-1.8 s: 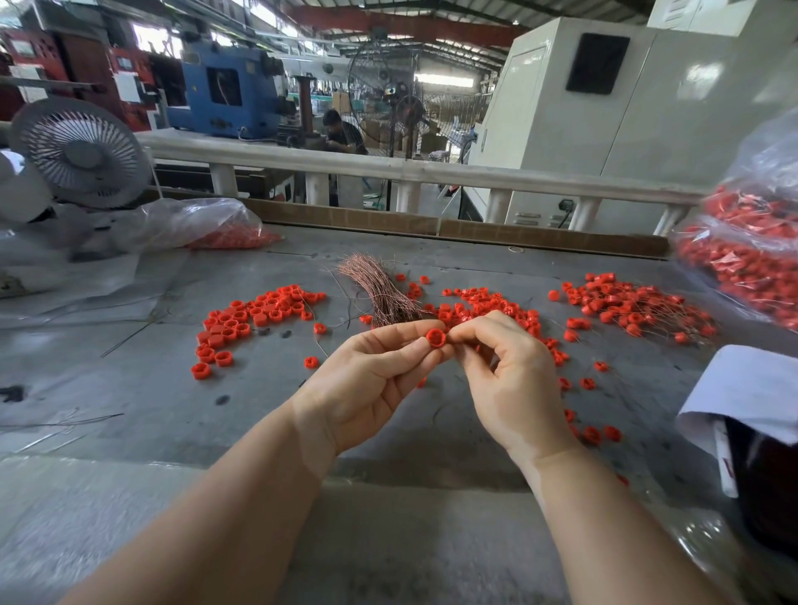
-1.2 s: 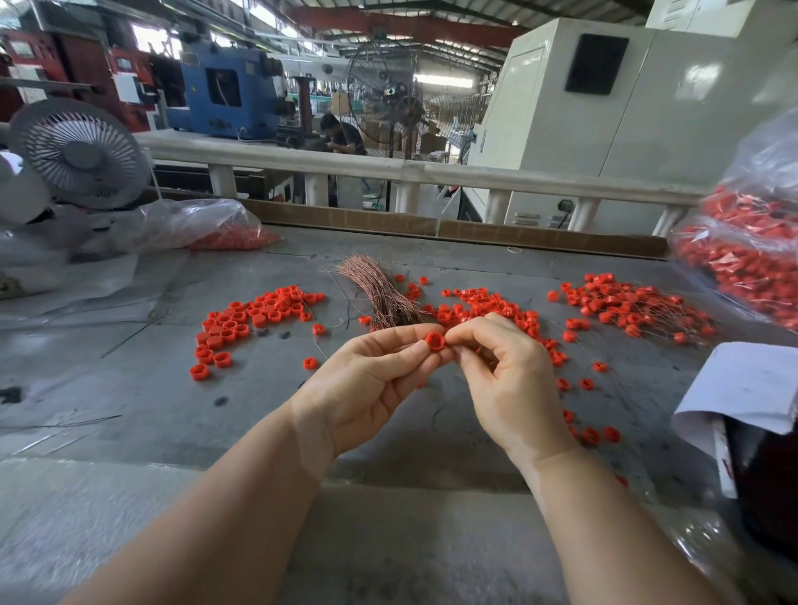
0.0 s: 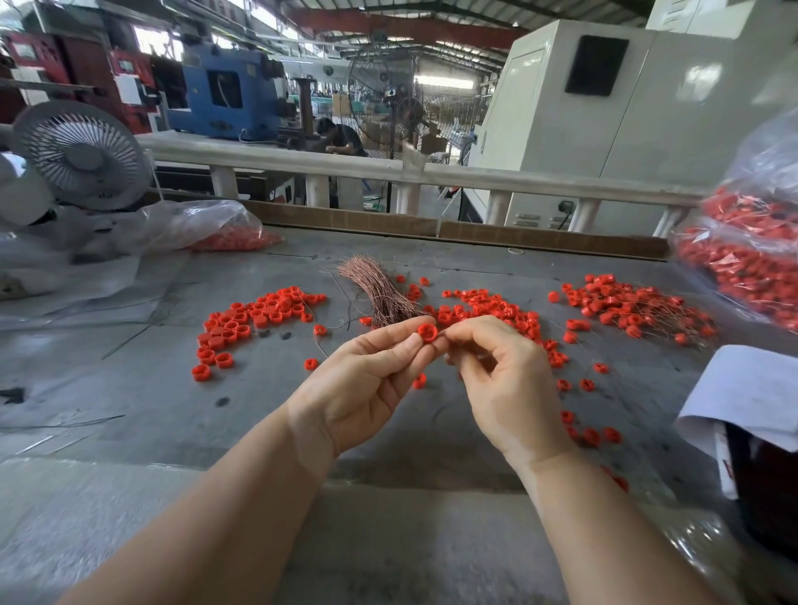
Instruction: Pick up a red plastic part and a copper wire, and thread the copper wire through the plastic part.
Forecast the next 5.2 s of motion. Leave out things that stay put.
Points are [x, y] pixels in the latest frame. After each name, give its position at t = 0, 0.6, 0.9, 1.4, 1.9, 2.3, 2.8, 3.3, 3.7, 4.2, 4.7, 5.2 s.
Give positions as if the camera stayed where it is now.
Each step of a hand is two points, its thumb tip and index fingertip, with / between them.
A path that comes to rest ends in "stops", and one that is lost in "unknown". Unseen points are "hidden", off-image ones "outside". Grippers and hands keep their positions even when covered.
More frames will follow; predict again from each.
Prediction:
red plastic insert: hidden hidden hidden hidden hidden [460, 339] [447, 336] [446, 337] [448, 335] [444, 335] stops
thin copper wire: [443, 339] [437, 340] [437, 346] [437, 370] [443, 371] [445, 375] [443, 372] [444, 374] [437, 372] hidden hidden hidden
right hand: [453, 342]/[437, 338] [436, 346]/[440, 340] [435, 350]/[435, 348] [526, 367]/[515, 353] [479, 362]/[473, 362] [455, 338]/[458, 334] [447, 335]/[440, 322] [444, 336]/[443, 332] [445, 335]/[446, 326] [439, 338]/[444, 335] [437, 342]/[435, 333] [443, 340]/[439, 339]

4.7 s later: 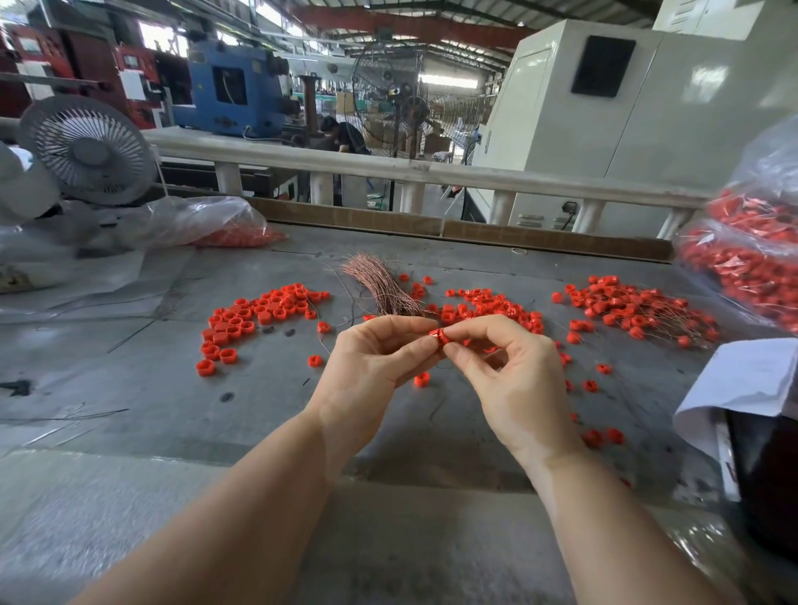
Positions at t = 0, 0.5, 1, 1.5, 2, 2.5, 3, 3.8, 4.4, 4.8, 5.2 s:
right hand: [441, 341]/[440, 331] [448, 338]/[443, 337] [447, 339]/[443, 334] [449, 339]/[444, 336] [450, 341]/[444, 340] [452, 343]/[447, 346] [449, 345]/[443, 343] [448, 340]/[444, 337] [451, 340]/[446, 337] [450, 342]/[444, 340] [450, 344]/[446, 345]

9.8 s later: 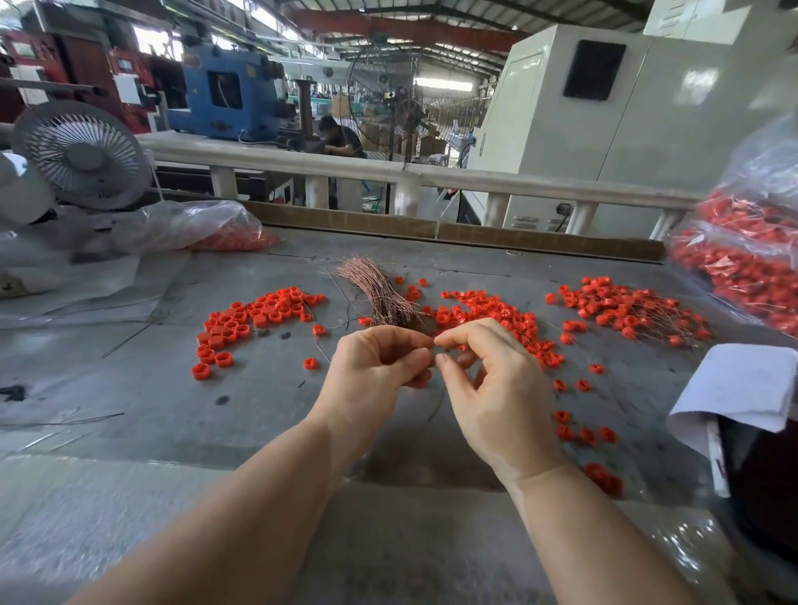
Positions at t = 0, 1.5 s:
left hand: [426, 355]/[432, 344] [431, 352]/[436, 359]
right hand: [443, 351]/[437, 344] [560, 354]/[615, 308]

